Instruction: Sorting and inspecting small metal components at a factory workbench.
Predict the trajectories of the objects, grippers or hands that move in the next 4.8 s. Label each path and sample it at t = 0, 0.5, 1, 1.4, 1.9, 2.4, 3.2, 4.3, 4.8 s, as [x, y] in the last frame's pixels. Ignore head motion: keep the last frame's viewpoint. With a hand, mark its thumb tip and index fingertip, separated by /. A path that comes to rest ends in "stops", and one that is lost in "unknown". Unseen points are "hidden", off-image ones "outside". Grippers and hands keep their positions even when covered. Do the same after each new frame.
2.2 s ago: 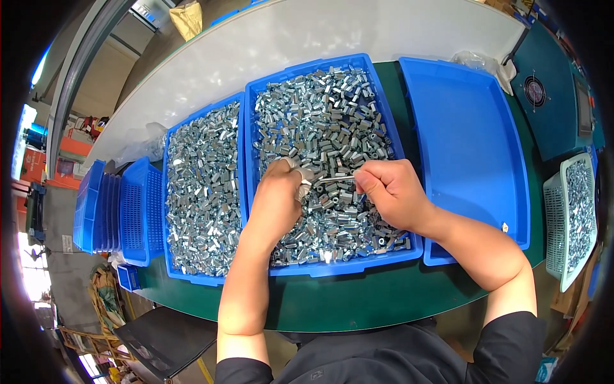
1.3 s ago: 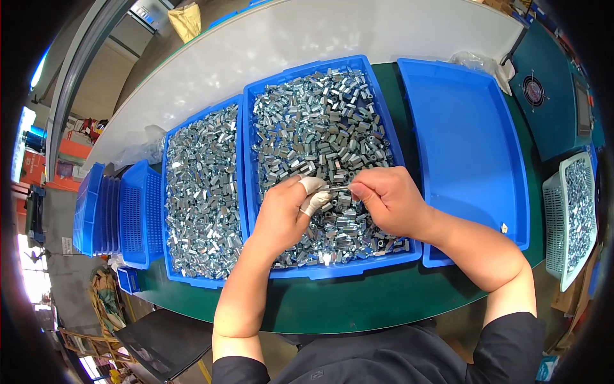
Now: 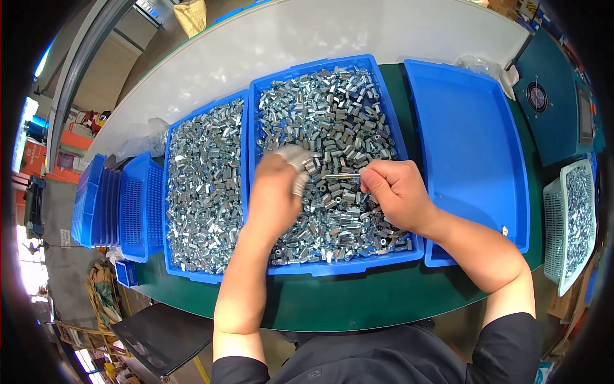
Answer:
thin steel gauge rod: [343, 176] [343, 177] [343, 179] [343, 186] [344, 195] [346, 197] [346, 175] [343, 181] [345, 192]
small silver coupling nut: hidden [314, 177] [323, 181] [327, 188] [330, 199] [339, 199] hidden hidden hidden
small silver coupling nut: hidden hidden hidden hidden hidden hidden hidden [322, 179] [333, 192]
left hand: [298, 170]/[302, 151] [306, 178]/[303, 167] [317, 186]/[325, 171] [321, 190]/[326, 179] [328, 201]/[325, 199] [331, 210]/[331, 202] [255, 151]/[247, 143] [323, 181]/[321, 166] [333, 189]/[325, 204]
right hand: [362, 171]/[369, 187] [360, 173]/[368, 189] [359, 175]/[365, 187] [356, 186]/[363, 192] [357, 192]/[363, 193] [353, 199]/[366, 206] [365, 171]/[369, 189] [360, 176]/[366, 192] [357, 187]/[364, 194]

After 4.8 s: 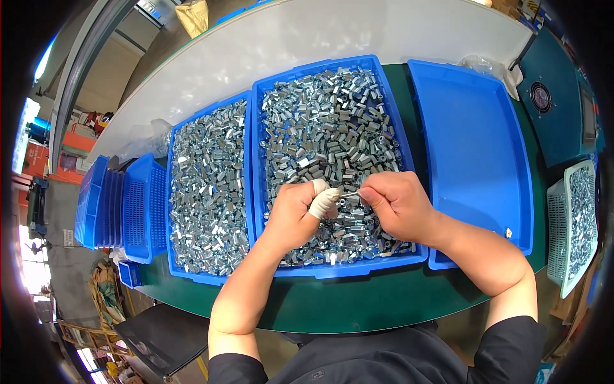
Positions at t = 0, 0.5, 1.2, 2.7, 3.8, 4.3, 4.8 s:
thin steel gauge rod: [349, 194] [351, 195] [352, 196] [345, 181] [346, 178] [346, 182] [347, 192]
small silver coupling nut: hidden hidden hidden hidden [295, 172] [323, 182] [333, 193]
left hand: [337, 191]/[329, 206] [340, 194]/[326, 204] [352, 204]/[344, 195] [283, 194]/[295, 172] [289, 181]/[297, 162] [322, 183]/[322, 173] [331, 192]/[327, 187]
right hand: [361, 189]/[368, 196] [361, 189]/[368, 196] [357, 195]/[366, 210] [364, 176]/[368, 194] [364, 175]/[367, 191] [363, 178]/[369, 193] [360, 187]/[367, 194]

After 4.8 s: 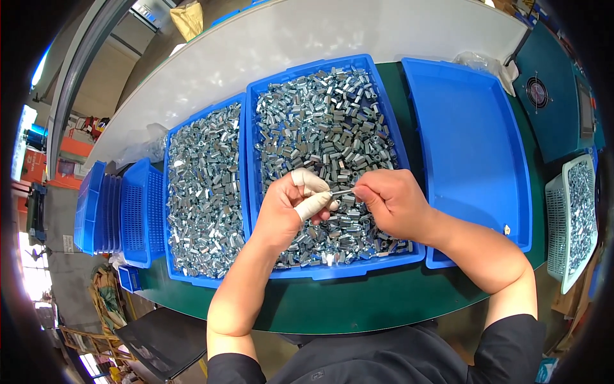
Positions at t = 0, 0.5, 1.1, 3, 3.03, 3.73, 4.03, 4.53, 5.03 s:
thin steel gauge rod: [342, 192] [349, 195] [344, 193] [343, 201] [344, 203] [346, 201] [342, 178] [341, 180] [341, 183]
small silver coupling nut: [328, 194] [343, 196] [333, 195] hidden hidden hidden hidden hidden hidden
left hand: [326, 193]/[323, 188] [340, 201]/[338, 195] [341, 197]/[333, 186] [330, 198]/[329, 202] [332, 199]/[331, 203] [334, 200]/[327, 198] [231, 153]/[223, 145] [319, 189]/[320, 177] [317, 184]/[317, 174]
right hand: [355, 187]/[363, 194] [352, 187]/[363, 211] [352, 186]/[360, 205] [350, 199]/[360, 203] [350, 200]/[361, 205] [353, 196]/[363, 207] [362, 174]/[369, 188] [361, 176]/[369, 188] [359, 177]/[375, 190]

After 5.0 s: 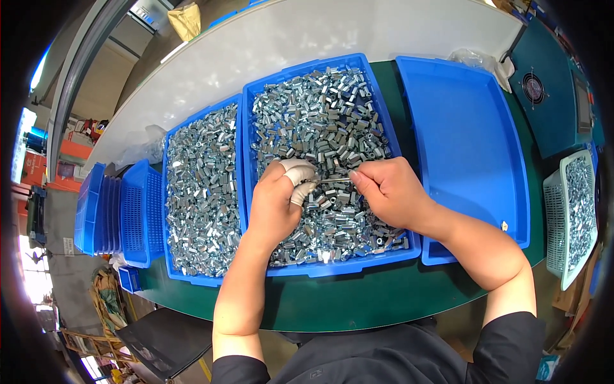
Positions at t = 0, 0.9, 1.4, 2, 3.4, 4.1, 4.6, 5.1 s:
thin steel gauge rod: [336, 180] [337, 190] [340, 193] [338, 173] [336, 183] [336, 192] [340, 200] [339, 191]
small silver coupling nut: [313, 182] [324, 192] [334, 195] hidden hidden hidden hidden hidden
small silver coupling nut: hidden hidden hidden hidden [317, 184] [322, 192] [335, 199] [336, 198]
left hand: [313, 182]/[312, 173] [321, 193]/[323, 190] [331, 203]/[332, 194] [222, 153]/[213, 144] [317, 188]/[315, 179] [322, 189]/[318, 187] [329, 196]/[325, 192] [339, 200]/[338, 187]
right hand: [353, 174]/[370, 187] [349, 188]/[360, 193] [345, 195]/[360, 206] [358, 169]/[364, 184] [352, 179]/[362, 190] [349, 191]/[357, 194] [344, 196]/[357, 199] [345, 194]/[356, 206]

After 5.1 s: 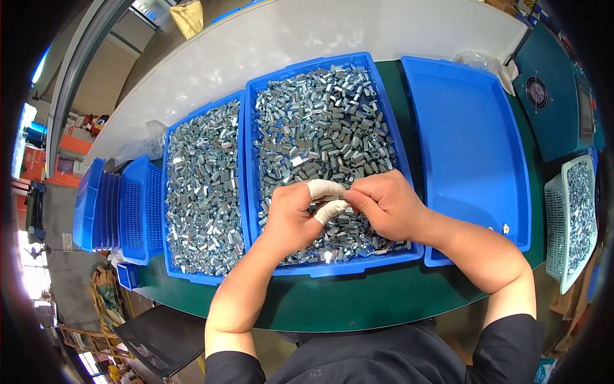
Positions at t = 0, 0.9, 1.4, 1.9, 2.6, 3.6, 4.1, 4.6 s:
thin steel gauge rod: [341, 191] [340, 174] [338, 180] [341, 202] [340, 193] [336, 179] [338, 180] [340, 190]
small silver coupling nut: hidden hidden [317, 183] [334, 203] [327, 194] hidden hidden hidden
small silver coupling nut: hidden hidden hidden hidden hidden [306, 170] [316, 179] [325, 190]
left hand: [341, 199]/[340, 187] [287, 191]/[289, 174] [315, 188]/[314, 175] [337, 208]/[333, 199] [321, 191]/[317, 186] [303, 173]/[307, 158] [311, 179]/[311, 169] [322, 188]/[320, 186]
right hand: [347, 194]/[359, 206] [359, 173]/[368, 186] [356, 178]/[366, 189] [347, 200]/[364, 204] [351, 190]/[361, 202] [357, 178]/[363, 191] [356, 178]/[362, 190] [353, 188]/[361, 192]

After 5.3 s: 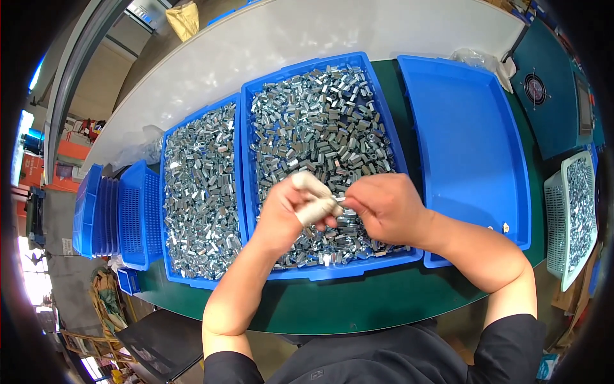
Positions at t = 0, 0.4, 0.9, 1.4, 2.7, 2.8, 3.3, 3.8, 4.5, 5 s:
thin steel gauge rod: [341, 200] [345, 198] [346, 199] [342, 177] [340, 182] [340, 184] [340, 193] [342, 199] [339, 181] [333, 182]
small silver coupling nut: hidden hidden hidden hidden [317, 186] [321, 187] [326, 194] [337, 198] hidden hidden
left hand: [327, 198]/[323, 194] [336, 204]/[332, 199] [339, 206]/[335, 198] [296, 175]/[290, 170] [313, 186]/[318, 176] [317, 187]/[321, 178] [323, 188]/[323, 188] [334, 197]/[331, 197] [280, 165]/[278, 165] [310, 214]/[304, 190]
right hand: [348, 197]/[358, 199] [348, 194]/[357, 211] [346, 191]/[362, 219] [359, 171]/[369, 197] [355, 177]/[364, 192] [354, 179]/[364, 192] [352, 190]/[359, 193] [347, 200]/[362, 206] [354, 185]/[371, 197] [354, 181]/[364, 192]

